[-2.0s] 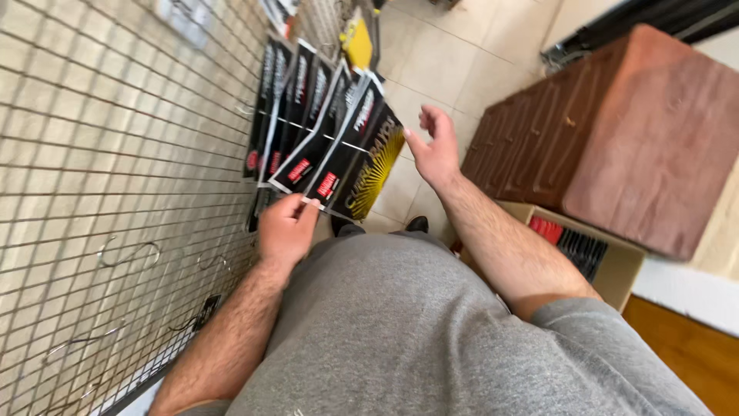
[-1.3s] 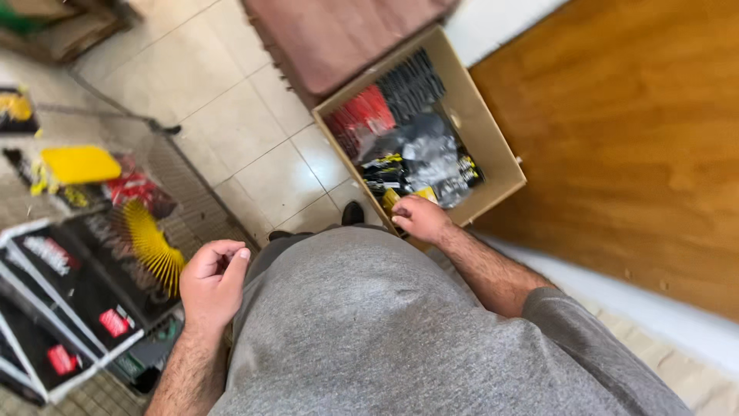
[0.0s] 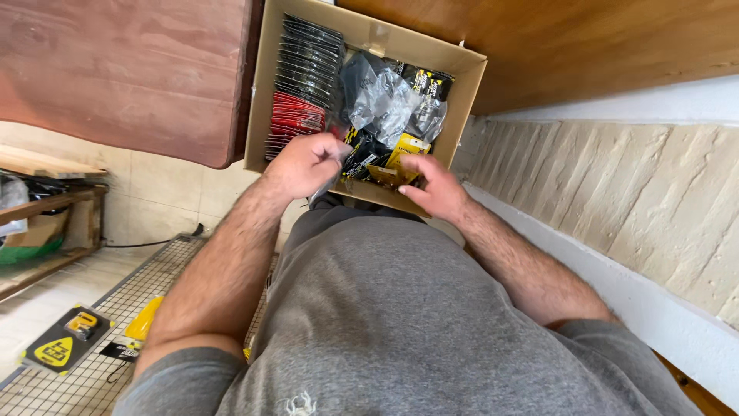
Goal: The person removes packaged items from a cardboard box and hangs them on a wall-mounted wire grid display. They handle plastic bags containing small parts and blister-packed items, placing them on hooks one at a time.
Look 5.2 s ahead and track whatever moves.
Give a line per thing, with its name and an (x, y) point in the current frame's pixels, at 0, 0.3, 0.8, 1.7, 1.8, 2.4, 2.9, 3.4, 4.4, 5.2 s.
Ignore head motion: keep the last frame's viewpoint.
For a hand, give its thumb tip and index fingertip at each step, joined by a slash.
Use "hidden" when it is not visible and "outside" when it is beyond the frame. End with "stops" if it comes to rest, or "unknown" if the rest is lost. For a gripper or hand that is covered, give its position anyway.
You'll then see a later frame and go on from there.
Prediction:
clear Turbo Max bag with dark part: (331, 171) (338, 177) (273, 99) (202, 8) (192, 5) stops
clear Turbo Max bag with dark part: hidden hidden hidden hidden hidden (380, 103) (338, 111) (242, 104) outside outside
left hand: (339, 163)/(339, 163) (331, 159)/(323, 158) (310, 183)/(287, 146) (200, 42)/(169, 16) (192, 37)/(158, 10) (257, 152)/(254, 130) (306, 179)/(293, 120) (238, 147)/(202, 117) (93, 46)/(58, 27) (275, 166)/(272, 151)
right hand: (400, 194)/(401, 164) (376, 202)/(366, 169) (323, 162)/(320, 140) (381, 178)/(386, 169) (384, 178)/(390, 173) (361, 109)/(363, 119) (335, 109)/(339, 113) (278, 164)/(268, 156) (383, 171)/(385, 167) (389, 108)/(390, 110)

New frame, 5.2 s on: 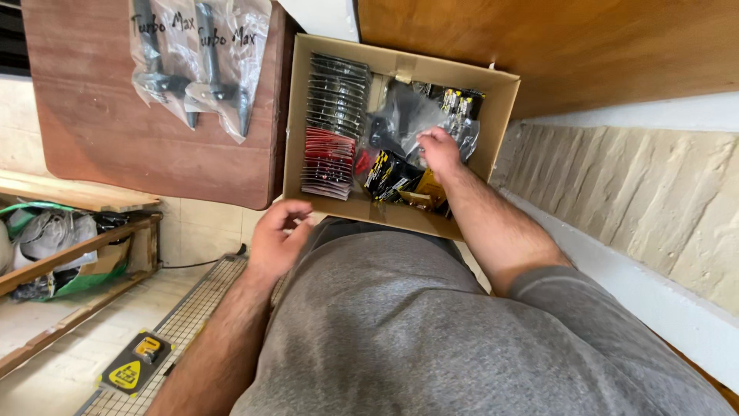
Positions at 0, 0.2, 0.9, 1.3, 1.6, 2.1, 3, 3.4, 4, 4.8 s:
clear Turbo Max bag with dark part: (418, 125) (413, 141) (244, 175) (122, 99) (122, 60) (91, 60) (90, 78) stops
clear Turbo Max bag with dark part: hidden hidden hidden hidden hidden (357, 155) (392, 136) (343, 179) (236, 168) (148, 118)
left hand: (311, 219)/(307, 205) (348, 224)/(333, 180) (244, 211)/(224, 189) (114, 113)/(91, 106) (100, 68)/(90, 66) (85, 87)/(35, 67) (273, 239)/(272, 227) (338, 226)/(320, 166) (234, 203)/(218, 184) (134, 139)/(112, 130)
right hand: (418, 138)/(419, 139) (415, 149)/(416, 148) (330, 258)/(329, 261) (330, 252)/(328, 253) (328, 253)/(322, 260) (405, 237)/(405, 231) (401, 155)/(403, 152) (360, 240)/(338, 190) (314, 292)/(292, 242) (418, 203)/(426, 189)

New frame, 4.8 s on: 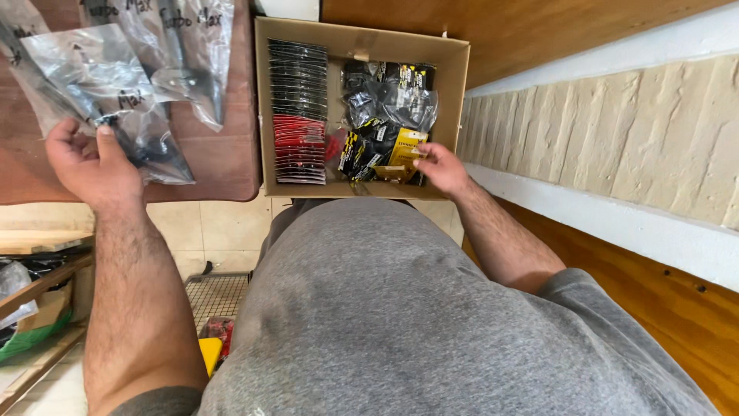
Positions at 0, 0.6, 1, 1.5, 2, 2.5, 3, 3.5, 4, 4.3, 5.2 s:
clear Turbo Max bag with dark part: (410, 107) (411, 105) (391, 106) (307, 158) (173, 116) (187, 115) (175, 110) (170, 126) (170, 126) (169, 119) (381, 372)
left hand: (100, 129)/(73, 120) (239, 190)/(235, 178) (323, 187)/(308, 155) (298, 188)/(277, 157) (184, 144)/(145, 123) (239, 181)/(228, 160) (232, 165)/(215, 146) (299, 224)/(298, 221) (289, 301)/(285, 300) (259, 311)/(252, 311) (365, 373)/(358, 369)
right hand: (413, 161)/(415, 149) (405, 125)/(416, 122) (401, 140)/(386, 119) (391, 267)/(319, 183) (359, 220)/(338, 193) (455, 175)/(456, 165) (425, 200)/(423, 197) (434, 192)/(430, 186) (239, 116)/(235, 71) (194, 83)/(195, 81) (368, 297)/(376, 293)

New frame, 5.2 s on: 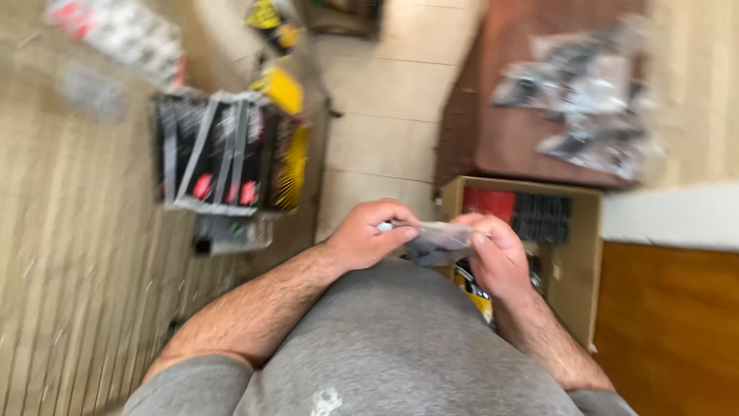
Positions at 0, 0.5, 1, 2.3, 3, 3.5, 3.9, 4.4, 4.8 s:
clear Turbo Max bag with dark part: (433, 242) (316, 309) (222, 398) (231, 315) (235, 308) (239, 304) (239, 305) (239, 311) (235, 311)
metal S-hook: hidden hidden (81, 371) (177, 281) (153, 297) (146, 303) (161, 298) (163, 292) (174, 280)
left hand: (417, 229)/(419, 223) (310, 303)/(312, 306) (217, 389)/(222, 391) (198, 290)/(192, 283) (156, 300)/(157, 299) (139, 310)/(142, 305) (175, 305)/(173, 310) (173, 301)/(172, 300) (197, 287)/(196, 285)
right hand: (476, 239)/(469, 247) (356, 300)/(359, 294) (257, 383)/(252, 368) (251, 285)/(258, 297) (258, 280)/(266, 293) (262, 274)/(270, 288) (263, 275)/(272, 288) (262, 283)/(273, 296) (258, 284)/(269, 295)

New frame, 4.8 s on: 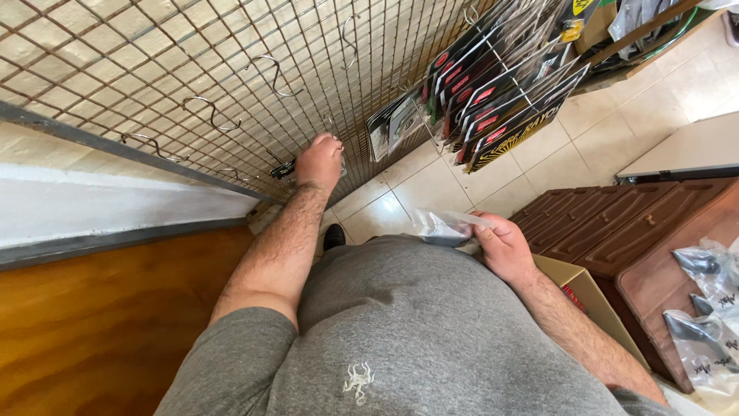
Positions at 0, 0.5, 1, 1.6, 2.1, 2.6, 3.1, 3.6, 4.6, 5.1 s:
clear Turbo Max bag with dark part: (707, 268) (707, 268) (707, 268) (707, 268) (707, 268) (707, 268) (707, 268) (707, 268) outside (629, 250)
clear Turbo Max bag with dark part: (446, 226) (368, 174) (355, 166) (353, 163) (358, 164) (351, 153) stops
left hand: (343, 150)/(342, 147) (344, 144)/(351, 137) (339, 139)/(349, 140) (343, 141)/(351, 139) (341, 148)/(344, 141) (337, 164)/(326, 146) (353, 183)/(350, 169) (436, 200)/(443, 197) (538, 210)/(543, 207) (534, 221)/(548, 173)
right hand: (474, 223)/(465, 237) (379, 162)/(388, 174) (363, 149)/(371, 159) (357, 152)/(367, 156) (356, 149)/(368, 159) (368, 156)/(372, 156) (440, 269)/(440, 272) (581, 326)/(578, 321) (735, 282)/(724, 280) (627, 263)/(621, 275)

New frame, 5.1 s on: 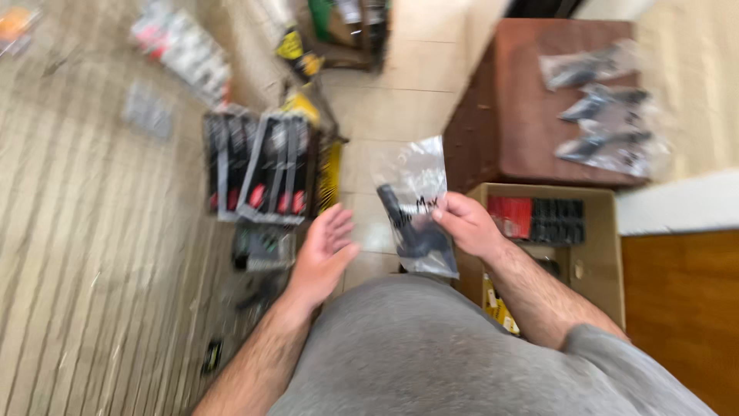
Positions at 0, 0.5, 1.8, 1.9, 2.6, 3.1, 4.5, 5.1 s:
clear Turbo Max bag with dark part: (607, 150) (607, 150) (607, 150) (607, 150) (607, 150) (607, 150) (603, 154) (612, 136)
clear Turbo Max bag with dark part: (418, 208) (287, 315) (240, 312) (240, 310) (240, 309) hidden hidden hidden
left hand: (356, 248)/(335, 207) (289, 330)/(284, 323) (247, 319)/(242, 325) (246, 319)/(242, 325) (301, 300)/(308, 289) (361, 227)/(367, 222) (384, 211)/(390, 210) (394, 206)/(398, 203)
right hand: (429, 215)/(435, 225) (300, 308)/(301, 308) (315, 310)/(317, 304) (325, 312)/(327, 305) (456, 254)/(456, 256) (626, 157)/(621, 162) (650, 157)/(655, 171) (652, 145)/(655, 144)

